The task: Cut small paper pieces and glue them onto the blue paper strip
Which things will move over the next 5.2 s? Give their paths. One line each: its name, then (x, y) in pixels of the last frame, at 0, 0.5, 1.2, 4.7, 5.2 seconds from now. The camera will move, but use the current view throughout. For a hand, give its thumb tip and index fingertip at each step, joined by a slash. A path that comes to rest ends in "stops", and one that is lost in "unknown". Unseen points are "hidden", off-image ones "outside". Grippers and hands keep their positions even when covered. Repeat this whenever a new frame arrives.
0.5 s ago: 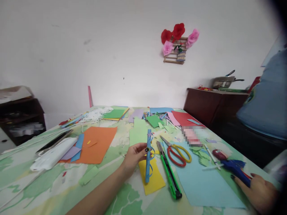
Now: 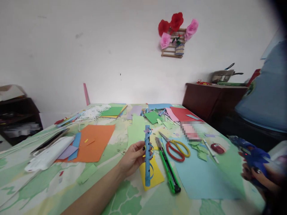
blue hot glue gun: hidden hidden (176, 174) hidden (236, 172)

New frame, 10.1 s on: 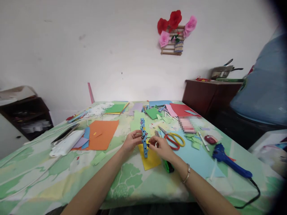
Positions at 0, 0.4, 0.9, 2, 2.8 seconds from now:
blue paper strip with loops: (144, 139) (146, 138) (149, 135) (142, 135) (135, 132)
left hand: (144, 137)/(144, 133) (145, 138)/(147, 136) (146, 140)/(147, 140) (147, 138)/(146, 137) (138, 134)/(135, 131)
right hand: (150, 144)/(149, 144) (148, 147)/(147, 147) (149, 143)/(150, 143) (153, 141)/(150, 141) (163, 128)/(162, 127)

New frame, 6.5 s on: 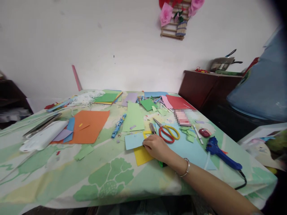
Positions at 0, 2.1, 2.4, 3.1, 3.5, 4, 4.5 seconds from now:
small light blue paper piece: (135, 141) (136, 141) (136, 141) (137, 140) (142, 139) stops
right hand: (146, 143)/(145, 148) (147, 146)/(143, 150) (147, 145)/(144, 150) (148, 145)/(145, 149) (151, 144)/(148, 146) (152, 142)/(150, 144) (151, 141)/(152, 144)

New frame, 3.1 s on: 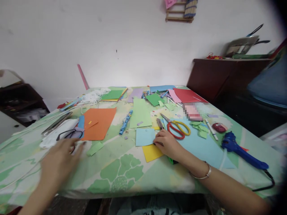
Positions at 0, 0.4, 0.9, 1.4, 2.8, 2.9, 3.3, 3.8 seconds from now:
right hand: (156, 141)/(153, 145) (160, 140)/(156, 142) (161, 138)/(159, 140) (159, 138)/(160, 140) (160, 138)/(161, 141) (160, 138)/(160, 139) (159, 138)/(152, 141) (156, 142)/(149, 143)

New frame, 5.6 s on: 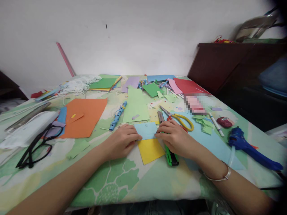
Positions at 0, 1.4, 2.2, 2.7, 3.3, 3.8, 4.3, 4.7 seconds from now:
small light blue paper piece: (146, 131) hidden (148, 137) (149, 139) (150, 138) stops
green utility knife: (170, 155) (170, 142) (180, 134) (187, 148) (191, 150) (188, 152) (188, 154) (190, 151)
right hand: (161, 137)/(155, 139) (166, 136)/(166, 139) (187, 143)/(183, 139) (205, 152)/(192, 142) (212, 151)/(194, 146) (212, 154)/(195, 148) (211, 156)/(193, 149) (212, 155)/(196, 148)

